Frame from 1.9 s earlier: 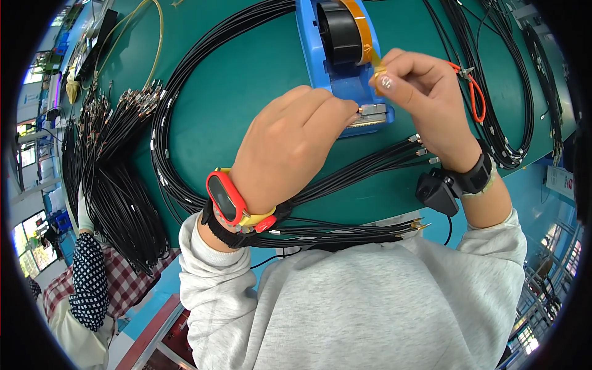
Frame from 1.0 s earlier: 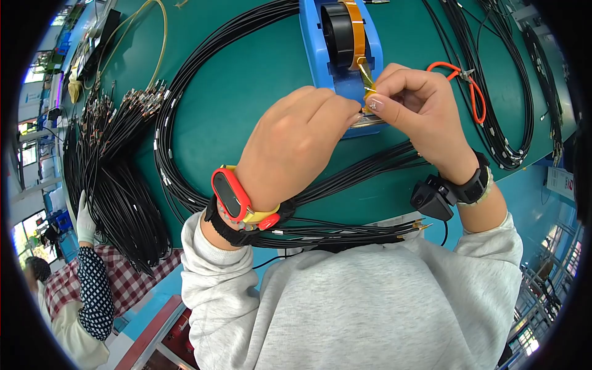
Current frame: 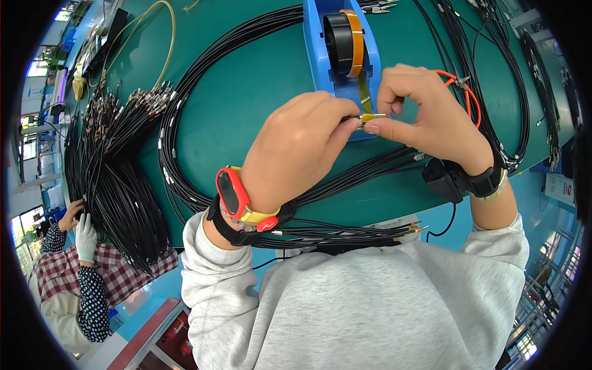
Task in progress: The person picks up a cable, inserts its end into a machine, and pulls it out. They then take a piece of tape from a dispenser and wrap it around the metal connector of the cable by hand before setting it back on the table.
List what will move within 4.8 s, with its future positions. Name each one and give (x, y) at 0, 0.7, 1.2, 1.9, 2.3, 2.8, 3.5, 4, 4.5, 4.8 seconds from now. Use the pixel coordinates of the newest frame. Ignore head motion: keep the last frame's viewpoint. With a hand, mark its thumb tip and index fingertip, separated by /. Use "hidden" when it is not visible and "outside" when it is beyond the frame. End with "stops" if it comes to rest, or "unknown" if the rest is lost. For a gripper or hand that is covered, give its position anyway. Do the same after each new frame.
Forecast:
black cable with metal connector: (356, 117) (367, 138) (379, 147) (366, 154) (346, 160) (376, 127) (379, 149) (384, 161) (387, 157) (389, 140)
piece of amber tape: (368, 117) (377, 134) (386, 145) (374, 153) (354, 161) (392, 133) (387, 149) (396, 161) (394, 156) (398, 139)
left hand: (349, 123)/(354, 113) (351, 145)/(362, 128) (358, 156)/(373, 133) (341, 158)/(372, 122) (330, 148)/(361, 119) (366, 135)/(378, 146) (363, 156)/(375, 151) (370, 165)/(371, 171) (380, 167)/(382, 171) (382, 149)/(384, 151)
right hand: (372, 132)/(392, 118) (398, 130)/(405, 135) (408, 139)/(402, 137) (393, 146)/(397, 155) (370, 159)/(373, 157) (405, 122)/(408, 110) (386, 143)/(386, 141) (418, 159)/(421, 141) (400, 163)/(401, 155) (403, 147)/(409, 144)

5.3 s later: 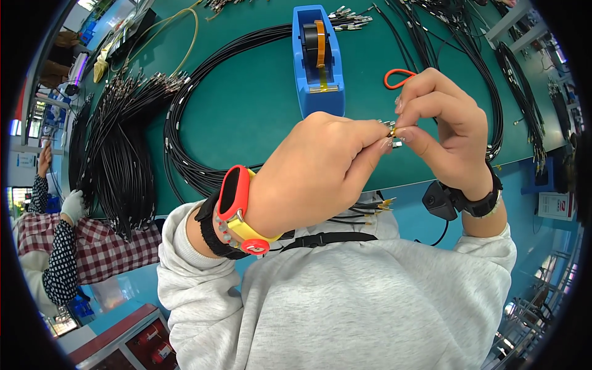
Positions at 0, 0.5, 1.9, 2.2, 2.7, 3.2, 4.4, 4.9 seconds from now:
black cable with metal connector: (388, 135) (387, 137) (382, 128) (396, 147) (400, 164) (397, 160) hidden hidden
piece of amber tape: (393, 132) (397, 133) (388, 127) (402, 146) (412, 162) (403, 162) hidden hidden
left hand: (379, 145)/(382, 144) (380, 144)/(383, 144) (370, 135)/(378, 131) (383, 154)/(391, 149) (390, 170)/(394, 168) (385, 168)/(388, 167) unknown
right hand: (401, 130)/(405, 125) (412, 135)/(413, 124) (390, 134)/(399, 125) (406, 141)/(414, 136) (427, 161)/(434, 152) (408, 167)/(416, 152) unknown

